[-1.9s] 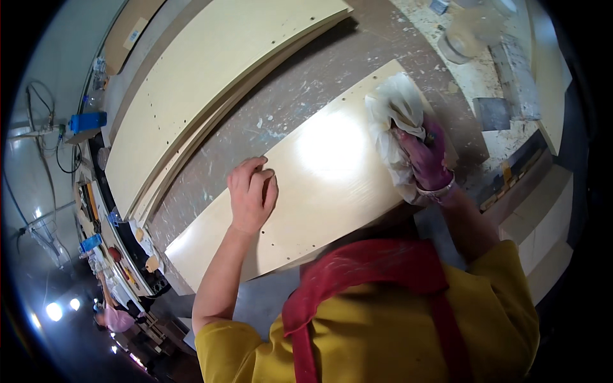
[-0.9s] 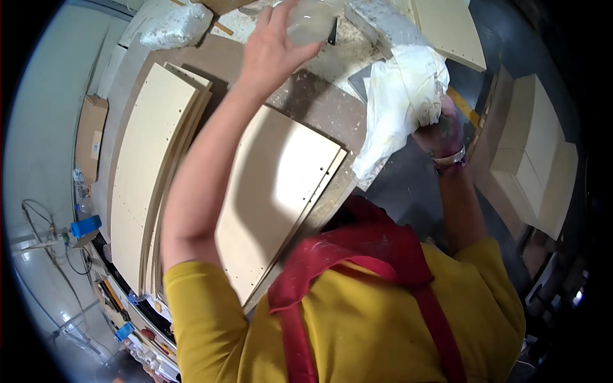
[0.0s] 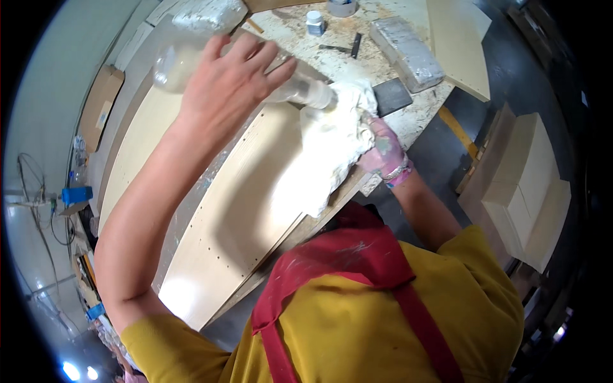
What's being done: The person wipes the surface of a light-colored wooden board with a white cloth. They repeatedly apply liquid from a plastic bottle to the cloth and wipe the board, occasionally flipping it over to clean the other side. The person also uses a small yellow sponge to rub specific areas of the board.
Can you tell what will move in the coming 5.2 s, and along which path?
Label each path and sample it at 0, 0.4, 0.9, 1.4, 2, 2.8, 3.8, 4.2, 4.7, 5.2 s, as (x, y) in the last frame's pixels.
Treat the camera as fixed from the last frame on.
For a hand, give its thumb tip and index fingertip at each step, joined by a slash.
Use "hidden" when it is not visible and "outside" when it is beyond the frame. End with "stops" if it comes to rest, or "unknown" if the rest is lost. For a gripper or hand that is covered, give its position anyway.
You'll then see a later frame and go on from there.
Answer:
white cloth: (335, 136) (338, 144) (388, 106) (393, 134) (375, 156) (375, 163) (216, 181) (224, 164) (241, 131) (215, 159)
clear plastic bottle with white cap: (239, 75) (252, 73) (348, 49) (340, 28) (321, 35) (277, 52) (277, 61) stops
left hand: (250, 74)/(290, 55) (282, 81)/(310, 69) (339, 67)/(330, 26) (361, 52)/(327, 22) (338, 48)/(312, 21) (299, 67)/(256, 50) (180, 278)/(170, 270) stops
right hand: (360, 112)/(341, 103) (374, 110)/(349, 102) (432, 98)/(403, 83) (409, 140)/(406, 118) (414, 142)/(392, 131) (390, 163)/(385, 136) (227, 181)/(223, 169) (232, 170)/(230, 159) (241, 146)/(250, 143) (230, 169)/(228, 158)

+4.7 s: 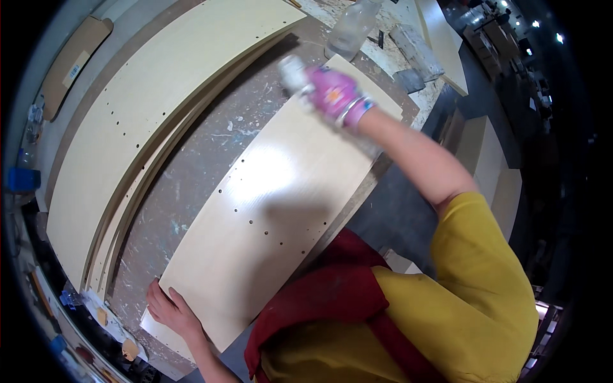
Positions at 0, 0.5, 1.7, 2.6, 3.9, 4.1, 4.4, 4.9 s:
white cloth: (299, 79) (259, 106) (184, 267) (298, 161) (332, 199) (383, 102) (395, 128) (374, 93)
light wooden board with drilled holes: (263, 206) (263, 206) (263, 206) (263, 206) (271, 184) (257, 191) (255, 185) (235, 187)
left hand: (169, 289)/(154, 280) (171, 287)/(156, 278) (150, 318)/(139, 314) (155, 297)/(131, 289) (203, 211)/(195, 209) (201, 208)/(187, 221) (185, 220)/(167, 232) (176, 224)/(152, 232)
right hand: (298, 94)/(303, 95) (279, 118)/(277, 107) (159, 302)/(159, 296) (290, 107)/(291, 105) (288, 227)/(283, 224) (372, 86)/(375, 80) (392, 103)/(390, 91) (362, 94)/(365, 74)

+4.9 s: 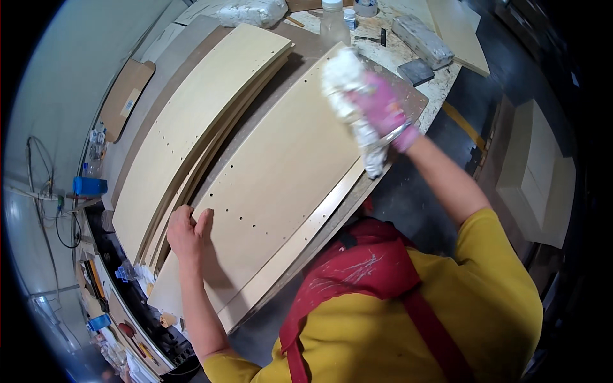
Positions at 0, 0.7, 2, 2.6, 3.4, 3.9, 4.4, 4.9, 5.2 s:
white cloth: (349, 94) (391, 94) (425, 117) (436, 135) (416, 129) (395, 125) (350, 81) (333, 138) (330, 106)
light wooden board with drilled holes: (263, 187) (267, 187) (268, 220) (296, 201) (273, 175) (269, 176) (276, 181) (284, 190) (283, 191)
left hand: (209, 211)/(192, 217) (211, 222)/(189, 230) (308, 253)/(296, 231) (194, 258)/(190, 252) (198, 228)/(190, 221) (192, 210)/(189, 220) (211, 198)/(209, 208) (221, 203)/(219, 214) (222, 203)/(221, 213)
right hand: (335, 98)/(337, 80) (394, 47)/(390, 40) (427, 79)/(414, 79) (440, 98)/(433, 94) (417, 96)/(413, 91) (387, 102)/(388, 93) (345, 104)/(341, 94) (313, 128)/(309, 121) (331, 111)/(329, 104)

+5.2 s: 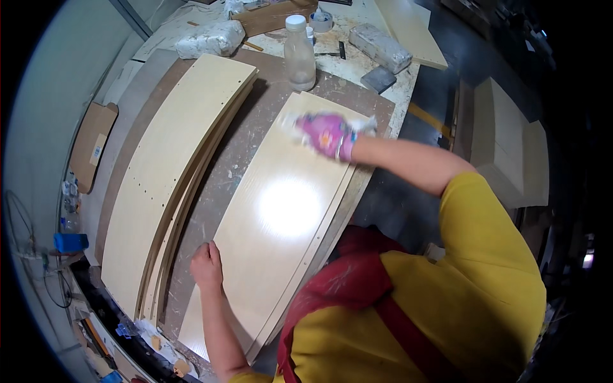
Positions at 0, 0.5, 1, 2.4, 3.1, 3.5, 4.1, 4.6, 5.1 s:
white cloth: (302, 128) (259, 189) (322, 95) (324, 182) (269, 312) (228, 340) (173, 327) (180, 337) (185, 320)
light wooden board with drilled holes: (268, 220) (269, 222) (274, 214) (279, 230) (238, 298) (230, 315) stops
left hand: (210, 243)/(211, 253) (210, 243)/(211, 253) (209, 246)/(210, 257) (234, 199)/(220, 187) (185, 331)/(182, 326) (181, 334)/(179, 327) (232, 357)/(223, 353) stops
right hand: (304, 133)/(300, 126) (262, 186)/(265, 185) (319, 114)/(321, 109) (337, 189)/(321, 175) (284, 313)/(269, 311) (236, 369)/(231, 368) (180, 328)/(177, 324) (195, 328)/(189, 325) (191, 325)/(188, 319)

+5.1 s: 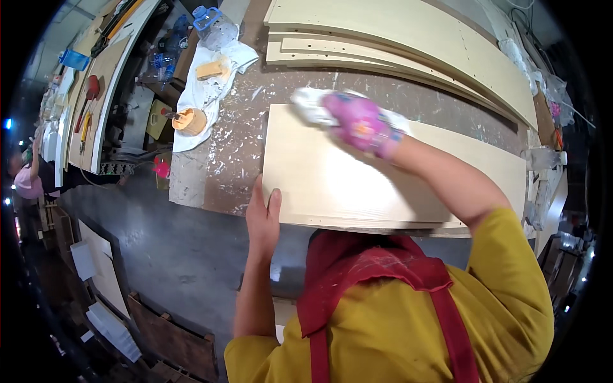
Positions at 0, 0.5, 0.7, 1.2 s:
white cloth: (318, 106) (305, 110) (331, 122) (403, 135)
left hand: (275, 191)/(263, 175) (275, 192)/(262, 176) (277, 181)/(262, 163) (274, 163)/(265, 144)
right hand: (318, 116)/(321, 110) (317, 129)/(309, 108) (342, 134)/(333, 126) (408, 149)/(408, 132)

